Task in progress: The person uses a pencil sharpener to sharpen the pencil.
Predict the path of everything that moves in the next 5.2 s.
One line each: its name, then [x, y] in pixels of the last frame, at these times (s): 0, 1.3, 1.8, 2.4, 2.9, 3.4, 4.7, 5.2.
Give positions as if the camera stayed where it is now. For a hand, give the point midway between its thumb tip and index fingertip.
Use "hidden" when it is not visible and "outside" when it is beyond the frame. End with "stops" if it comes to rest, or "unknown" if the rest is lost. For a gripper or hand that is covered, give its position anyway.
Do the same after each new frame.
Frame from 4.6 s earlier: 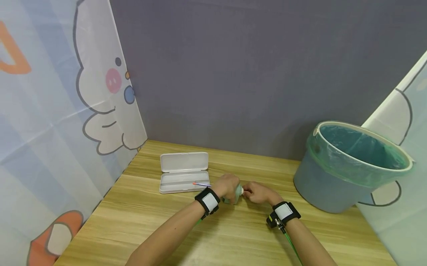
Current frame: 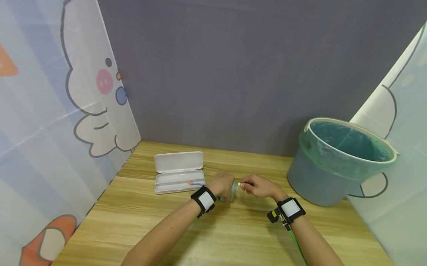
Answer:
right hand: [244, 191] [243, 186] [242, 186] [242, 185] [241, 187] [240, 189] [241, 203] [240, 206]

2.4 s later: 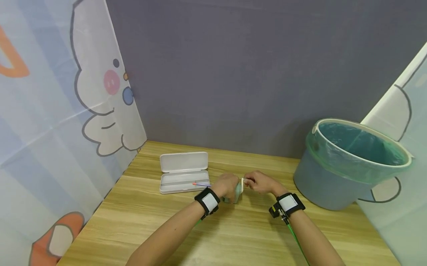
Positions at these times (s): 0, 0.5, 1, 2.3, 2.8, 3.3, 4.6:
right hand: [247, 187] [246, 188] [244, 191] [246, 205] stops

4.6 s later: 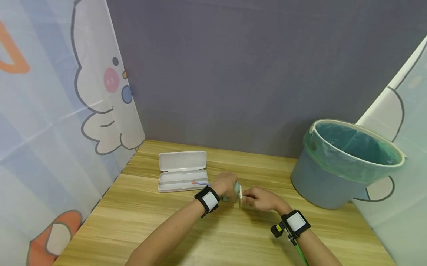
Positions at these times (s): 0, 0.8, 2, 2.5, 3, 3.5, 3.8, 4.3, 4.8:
right hand: [246, 205] [247, 200] [247, 189] [247, 186] [245, 185] [245, 186] [244, 187] [242, 196] [243, 201]

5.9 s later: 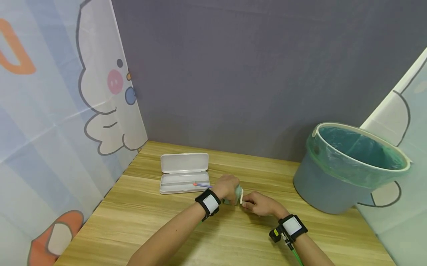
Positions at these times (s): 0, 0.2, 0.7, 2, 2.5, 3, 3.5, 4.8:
right hand: [245, 212] [245, 212] [248, 208] [248, 196] [247, 191] [247, 189] [247, 187] [244, 199]

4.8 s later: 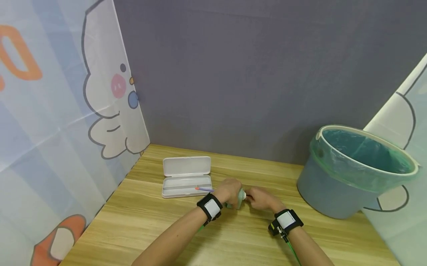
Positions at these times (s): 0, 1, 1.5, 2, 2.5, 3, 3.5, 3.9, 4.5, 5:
right hand: [247, 203] [247, 214] [248, 215] [251, 212] [251, 207] [250, 198] [249, 192] [248, 191] [246, 202] [248, 210]

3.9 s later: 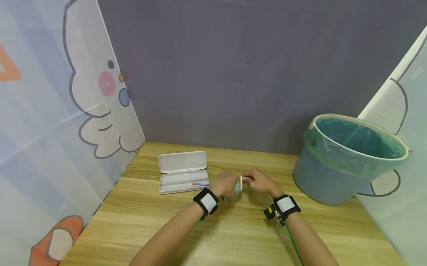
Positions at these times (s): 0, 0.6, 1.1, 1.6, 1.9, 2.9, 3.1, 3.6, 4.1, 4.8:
green hand-crank pencil sharpener: [236, 189] [236, 190] [236, 191] [236, 190] [235, 189] [228, 188] stops
left hand: [233, 199] [234, 199] [234, 200] [234, 199] [240, 191] [212, 188] [211, 188] [209, 188] [208, 188] [205, 189]
right hand: [244, 184] [243, 195] [245, 202] [242, 204] [242, 196] [224, 187] stops

